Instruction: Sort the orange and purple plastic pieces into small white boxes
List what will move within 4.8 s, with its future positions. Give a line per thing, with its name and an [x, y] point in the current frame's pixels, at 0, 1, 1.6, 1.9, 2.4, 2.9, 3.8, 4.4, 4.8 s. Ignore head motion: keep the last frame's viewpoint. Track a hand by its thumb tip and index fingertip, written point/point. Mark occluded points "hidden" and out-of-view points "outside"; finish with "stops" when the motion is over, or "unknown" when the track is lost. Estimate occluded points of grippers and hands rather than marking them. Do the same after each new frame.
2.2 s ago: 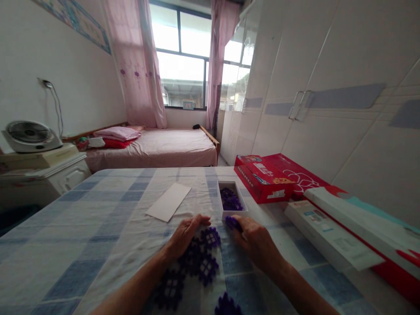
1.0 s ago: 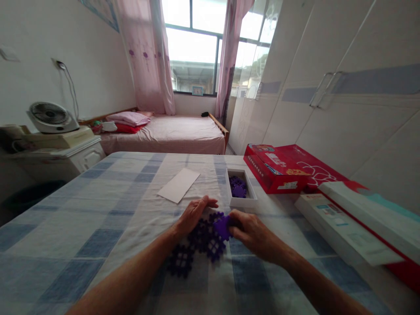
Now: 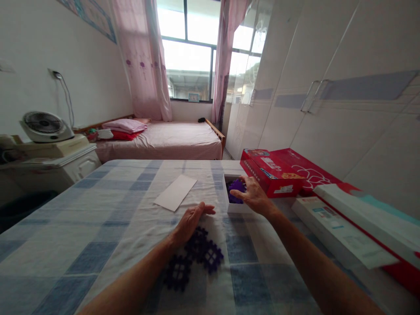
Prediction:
purple plastic piece: [211, 256] [215, 246] [222, 222] [231, 205] [236, 191] hidden hidden hidden hidden
purple plastic piece: [198, 243] [198, 243] [198, 243] [198, 243] [198, 243] [197, 235] [190, 242] [185, 247] [198, 231]
purple plastic piece: [178, 272] [178, 272] [178, 272] [178, 272] [178, 272] [178, 272] [175, 267] [186, 250] [198, 232]
left hand: [205, 202]/[215, 209] [203, 201]/[215, 209] [208, 204]/[217, 209] [213, 211]/[217, 208] [204, 201]/[212, 202] [199, 197]/[208, 200] [191, 193]/[204, 197] stops
right hand: [235, 189]/[240, 178] [223, 261]/[214, 239] [226, 232]/[219, 212] [231, 214]/[230, 195] [214, 223]/[211, 209] [201, 244]/[197, 232] [179, 270]/[170, 252] [193, 258]/[179, 234] [201, 236]/[195, 224]

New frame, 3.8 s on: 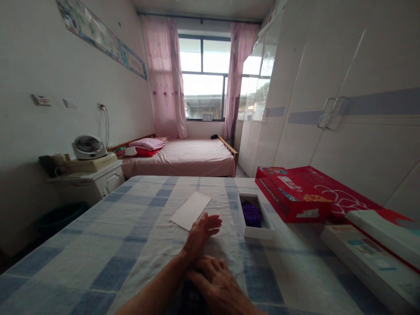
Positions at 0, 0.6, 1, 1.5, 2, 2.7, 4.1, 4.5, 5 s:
purple plastic piece: [206, 267] [201, 273] [214, 255] [215, 251] [216, 251] [215, 251] [254, 206] [250, 212] [251, 213]
purple plastic piece: [190, 296] [202, 276] [214, 257] [214, 253] [216, 253] [215, 253] [254, 208] [250, 213] [250, 214]
right hand: [193, 300]/[185, 276] [208, 287]/[194, 257] [217, 262]/[210, 246] [220, 259]/[213, 242] [221, 258]/[213, 241] [221, 257]/[213, 240] [255, 201]/[257, 198] [266, 211]/[262, 204] [262, 211]/[255, 204]

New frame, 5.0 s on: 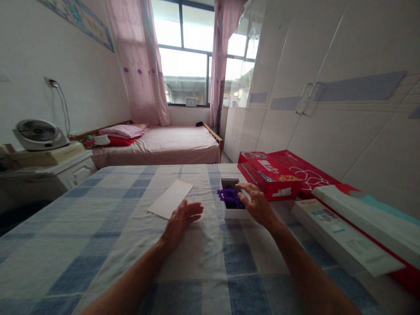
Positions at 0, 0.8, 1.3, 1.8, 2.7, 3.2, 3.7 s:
white box lid: [170, 199] [170, 199] [170, 199] [170, 199] [174, 197] [189, 184] [205, 192]
left hand: [187, 199]/[201, 205] [187, 199]/[201, 205] [189, 201]/[202, 206] [191, 202]/[203, 208] [177, 205]/[164, 193] [185, 195]/[179, 190] [191, 196]/[206, 196]
right hand: [241, 194]/[236, 187] [233, 198]/[233, 191] [243, 189]/[241, 190] [239, 193]/[238, 199] [239, 196]/[237, 197] [237, 194]/[234, 193] [237, 199]/[234, 188]

